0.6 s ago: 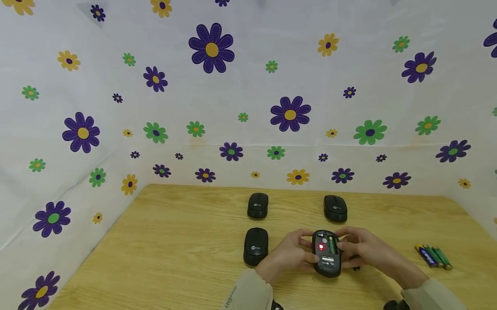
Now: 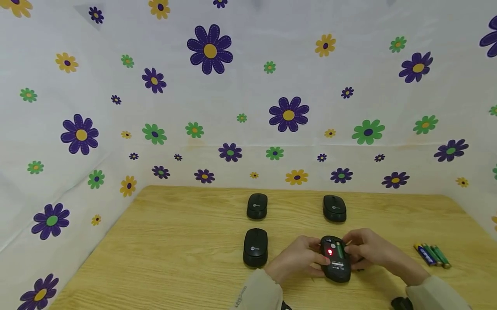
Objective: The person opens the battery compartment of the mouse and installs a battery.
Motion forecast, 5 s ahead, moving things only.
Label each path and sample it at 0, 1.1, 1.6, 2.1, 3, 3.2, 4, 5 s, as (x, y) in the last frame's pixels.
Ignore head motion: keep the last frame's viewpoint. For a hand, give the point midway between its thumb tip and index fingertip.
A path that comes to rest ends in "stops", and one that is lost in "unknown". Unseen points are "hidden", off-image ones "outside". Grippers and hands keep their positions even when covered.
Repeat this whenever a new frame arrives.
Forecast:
black wireless mouse: (335, 208) (335, 208) (335, 208) (335, 208) (335, 208) (334, 209) (332, 201) (324, 202)
left hand: (329, 251) (318, 225) (314, 213) (312, 204) (319, 200) (322, 201) (325, 195) (317, 196)
right hand: (341, 243) (352, 221) (350, 212) (347, 206) (345, 201) (341, 202) (338, 194) (330, 196)

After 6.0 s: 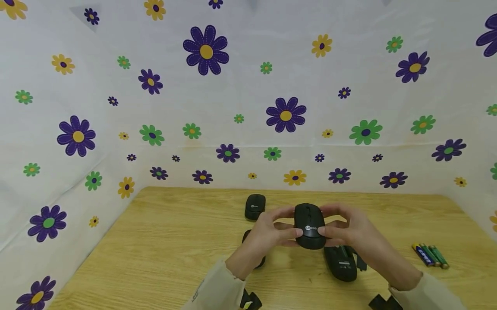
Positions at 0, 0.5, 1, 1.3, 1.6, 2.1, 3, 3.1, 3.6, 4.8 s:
black wireless mouse: (310, 226) (308, 241) (306, 246) (306, 247) (306, 247) (306, 246) (303, 254) (303, 255) (306, 259) (307, 261)
black curved battery cover: hidden hidden hidden hidden hidden hidden (307, 232) (307, 232) (310, 235) (316, 221)
left hand: (301, 217) (298, 233) (296, 237) (296, 237) (297, 237) (295, 242) (297, 240) (297, 242) (300, 245) (301, 248)
right hand: (317, 217) (315, 232) (313, 237) (314, 236) (313, 235) (314, 237) (309, 233) (308, 233) (308, 239) (317, 229)

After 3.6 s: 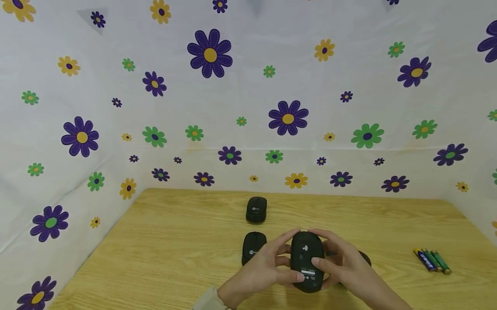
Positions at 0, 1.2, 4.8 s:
black curved battery cover: (311, 238) (318, 224) (354, 215)
right hand: (309, 241) (318, 232) (394, 213)

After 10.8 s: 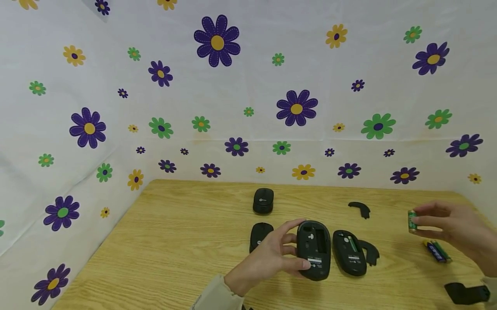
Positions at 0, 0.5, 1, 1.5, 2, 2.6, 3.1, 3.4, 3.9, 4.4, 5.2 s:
green AA battery: (412, 221) (393, 221) (377, 224) (364, 223) (351, 224) (337, 228) (330, 227) (325, 229) (318, 237) stops
right hand: (407, 215) (388, 215) (375, 215) (363, 216) (350, 216) (336, 219) (329, 217) (325, 218) (321, 223) (316, 223) (309, 228)

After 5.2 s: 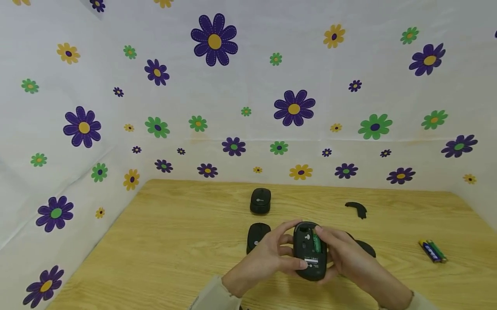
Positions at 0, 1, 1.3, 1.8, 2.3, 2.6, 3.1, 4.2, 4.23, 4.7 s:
black wireless mouse: (310, 251) (312, 248) (316, 239) (324, 230) (329, 222) (328, 214) (333, 207) stops
green AA battery: (316, 240) (318, 241) (323, 232) (330, 223) (334, 215) (333, 206) (337, 200) (338, 196) (338, 196) (337, 200)
left hand: (304, 237) (307, 236) (310, 227) (318, 219) (321, 213) (321, 208) (324, 204) (327, 201) (327, 201) (327, 206)
right hand: (307, 229) (309, 226) (314, 221) (322, 214) (331, 207) (335, 204) (341, 202) (343, 202) stops

